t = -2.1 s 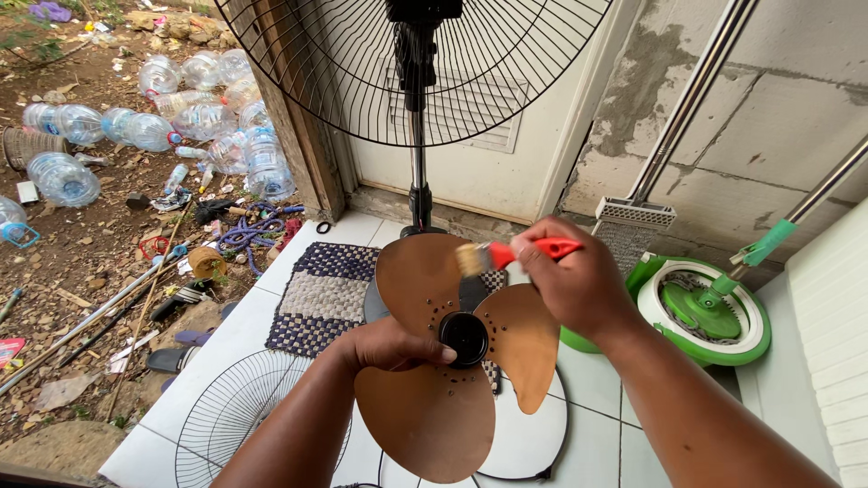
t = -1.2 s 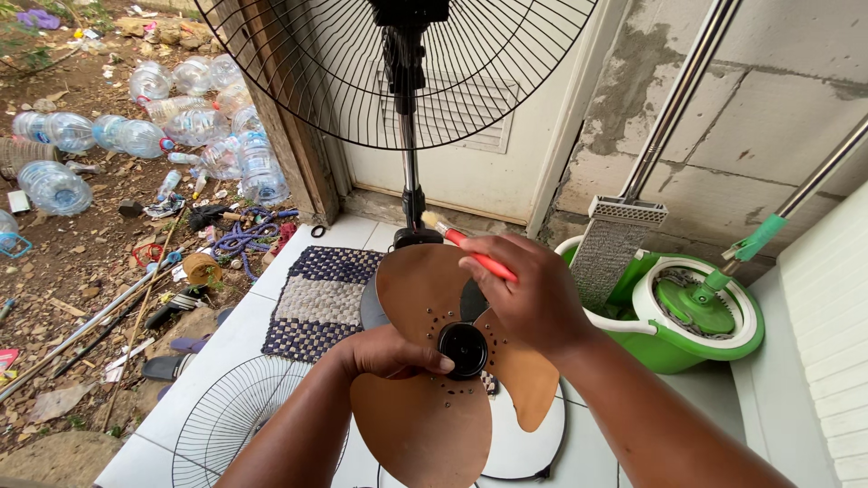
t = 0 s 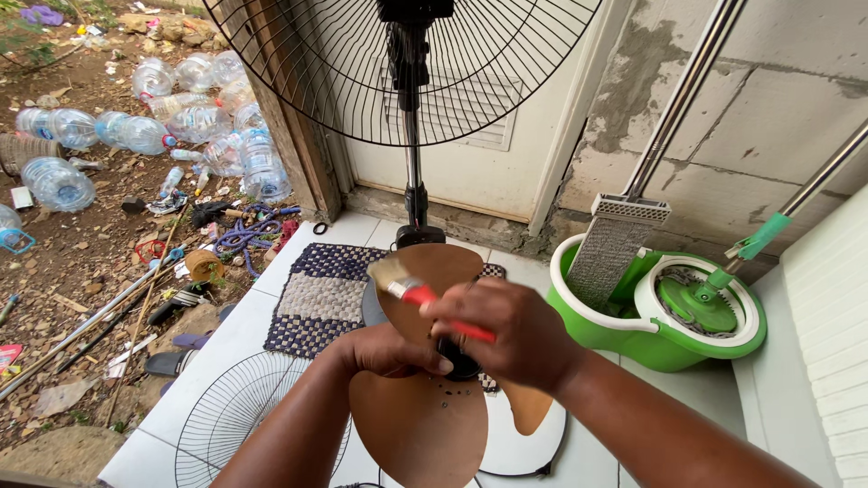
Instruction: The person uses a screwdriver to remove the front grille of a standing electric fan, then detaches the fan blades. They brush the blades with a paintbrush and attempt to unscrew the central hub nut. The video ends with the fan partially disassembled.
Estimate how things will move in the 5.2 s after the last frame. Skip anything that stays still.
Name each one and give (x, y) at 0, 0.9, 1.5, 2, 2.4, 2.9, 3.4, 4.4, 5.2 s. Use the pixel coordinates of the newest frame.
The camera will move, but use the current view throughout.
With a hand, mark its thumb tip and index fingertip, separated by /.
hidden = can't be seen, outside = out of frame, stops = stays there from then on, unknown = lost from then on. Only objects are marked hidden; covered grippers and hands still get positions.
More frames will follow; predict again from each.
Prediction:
copper-colored three-blade fan propeller: (448, 357) (441, 353) (440, 356) (454, 356) (453, 356) (436, 345) (437, 314) (399, 280) (383, 271)
red-handled paintbrush: (427, 301) (438, 319) (428, 305) (473, 272) (465, 280) (458, 329) (501, 298) (521, 342) (487, 357)
left hand: (444, 370)/(450, 352) (442, 362)/(446, 351) (441, 365)/(455, 346) (441, 373)/(453, 359) (443, 375)/(455, 355) (439, 357)/(452, 340) (446, 337)/(448, 321) (417, 292)/(409, 288) (401, 274)/(395, 273)
right hand: (446, 324)/(436, 302) (464, 337)/(457, 317) (452, 329)/(442, 302) (462, 306)/(458, 276) (465, 318)/(462, 285) (475, 352)/(465, 328) (500, 298)/(491, 301) (521, 358)/(513, 356) (507, 350)/(499, 350)

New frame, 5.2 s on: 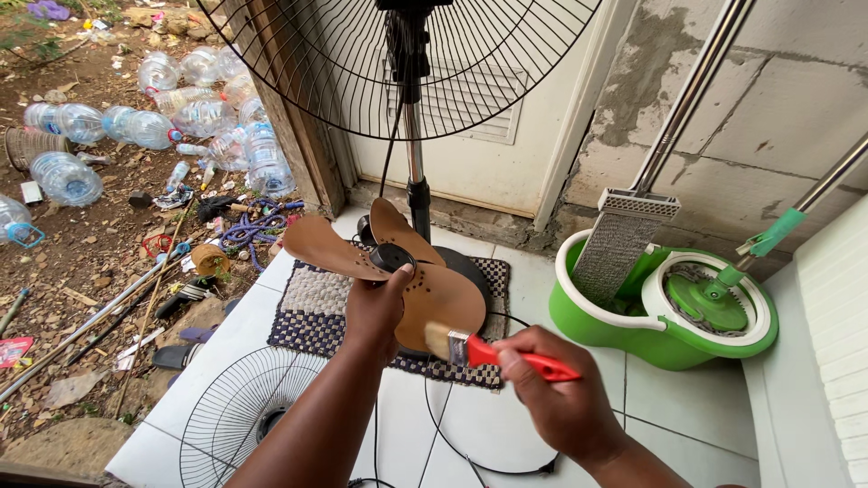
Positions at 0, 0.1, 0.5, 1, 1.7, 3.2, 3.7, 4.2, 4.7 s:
copper-colored three-blade fan propeller: (391, 266) (389, 266) (381, 266) (383, 265) (406, 279) (417, 260) (411, 267) (477, 279) (491, 277)
red-handled paintbrush: (495, 355) (511, 327) (532, 319) (461, 346) (487, 304) (512, 293) (529, 296) (519, 300) (557, 295)
left hand: (409, 269)/(403, 268) (405, 268)/(399, 264) (397, 264)/(387, 258) (397, 264)/(389, 258) (413, 279)/(414, 278) (427, 276)/(424, 268) (430, 286)/(420, 256) (444, 296)/(455, 257) (427, 325)/(404, 292)
right hand: (515, 349)/(507, 348) (516, 332)/(512, 332) (523, 344)/(524, 337) (481, 361)/(478, 344) (485, 341)/(476, 323) (515, 297)/(511, 304) (518, 301)/(517, 296) (534, 278)/(499, 292) (554, 279)/(542, 285)

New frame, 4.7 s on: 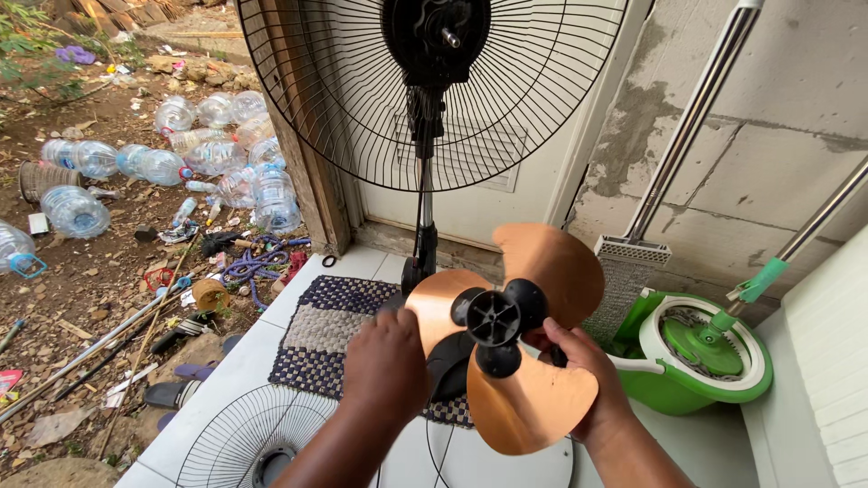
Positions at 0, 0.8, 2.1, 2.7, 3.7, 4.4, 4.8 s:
copper-colored three-blade fan propeller: (494, 320) (435, 315) (425, 334) (386, 311) (393, 326) (335, 296) (341, 311)
red-handled paintbrush: (558, 340) (611, 334) (463, 362) (481, 358) (501, 236) (537, 317) hidden
left hand: (431, 367)/(409, 333) (445, 333)/(437, 324) (425, 345)/(418, 340) (387, 322)/(384, 327) (390, 332)/(393, 338) (346, 309)/(346, 314) (349, 327)/(352, 331)
right hand: (555, 323)/(542, 329) (611, 332)/(599, 320) (485, 359)/(492, 366) (499, 346)/(502, 355) (509, 249)/(508, 256) (532, 326)/(533, 325) (482, 409)/(486, 398)

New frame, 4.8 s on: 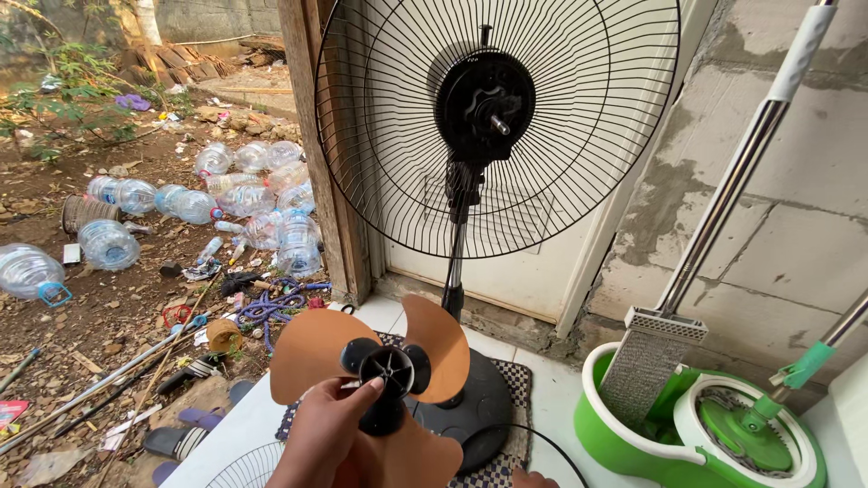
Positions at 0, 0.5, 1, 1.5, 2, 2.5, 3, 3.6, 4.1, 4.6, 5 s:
copper-colored three-blade fan propeller: (385, 375) (403, 361) (421, 357) (423, 362) (435, 386) (441, 443) (424, 437) stops
left hand: (377, 382)/(377, 386) (393, 379)/(389, 385) (411, 373)/(409, 376) (416, 376)/(412, 378) (421, 398)/(415, 403) (421, 444)/(415, 446) (438, 391)/(425, 403) (499, 129)/(511, 94) (496, 125)/(504, 109) (489, 118)/(483, 103) (500, 130)/(500, 103)
right hand: (502, 479)/(506, 466) (510, 367)/(515, 363) (523, 111)/(529, 89) (524, 104)/(518, 110) (521, 121)/(516, 126) (530, 111)/(523, 116) (530, 112)/(523, 115) (522, 115)/(516, 113) (526, 111)/(514, 109) (525, 127)/(524, 112) (520, 125)/(518, 114)

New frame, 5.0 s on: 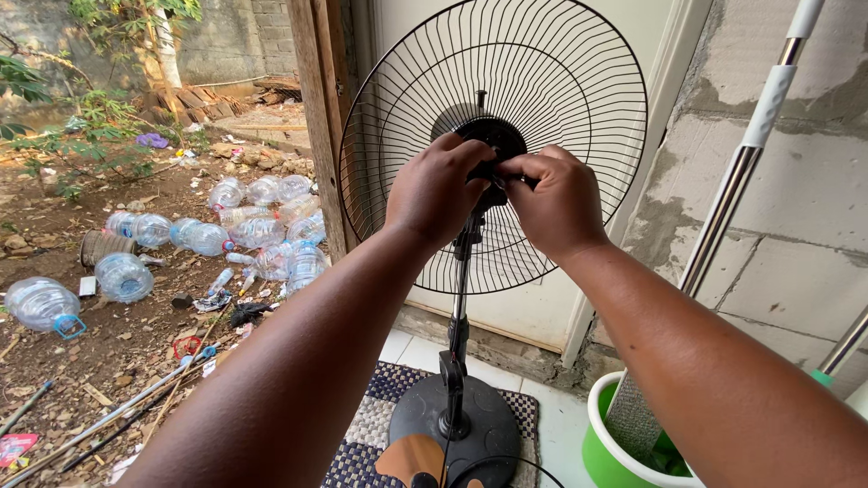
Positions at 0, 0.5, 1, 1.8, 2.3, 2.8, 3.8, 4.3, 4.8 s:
left hand: (487, 183)/(486, 159) (485, 174)/(480, 177) (474, 166)/(471, 164) (481, 170)/(476, 164) (486, 176)/(483, 158) (484, 173)/(479, 170) (470, 177)/(473, 179) (505, 122)/(503, 119) (470, 174)/(482, 181)
right hand: (505, 178)/(503, 168) (504, 184)/(496, 186) (510, 144)/(524, 167) (513, 167)/(511, 187) (518, 179)/(514, 198) (500, 173)/(500, 161) (518, 162)/(501, 164) (505, 151)/(502, 159) (529, 217)/(537, 233)

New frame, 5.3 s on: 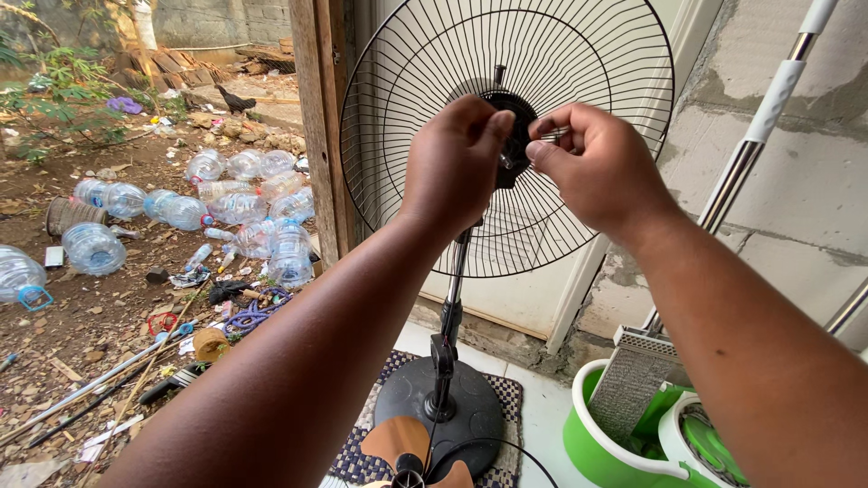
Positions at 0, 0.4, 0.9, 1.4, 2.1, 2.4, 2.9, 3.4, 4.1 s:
left hand: (508, 118)/(502, 136) (491, 150)/(489, 164) (497, 163)/(497, 174) (495, 168)/(497, 179) (487, 135)/(498, 146) (480, 138)/(488, 150) (468, 118)/(481, 134) (482, 182)/(496, 194) (518, 155)/(497, 196)
right hand: (519, 157)/(520, 147) (533, 162)/(538, 172) (497, 216)/(489, 215) (507, 152)/(522, 179) (514, 167)/(532, 185) (510, 169)/(523, 181) (513, 154)/(534, 197) (508, 178)/(498, 192) (527, 156)/(521, 169)

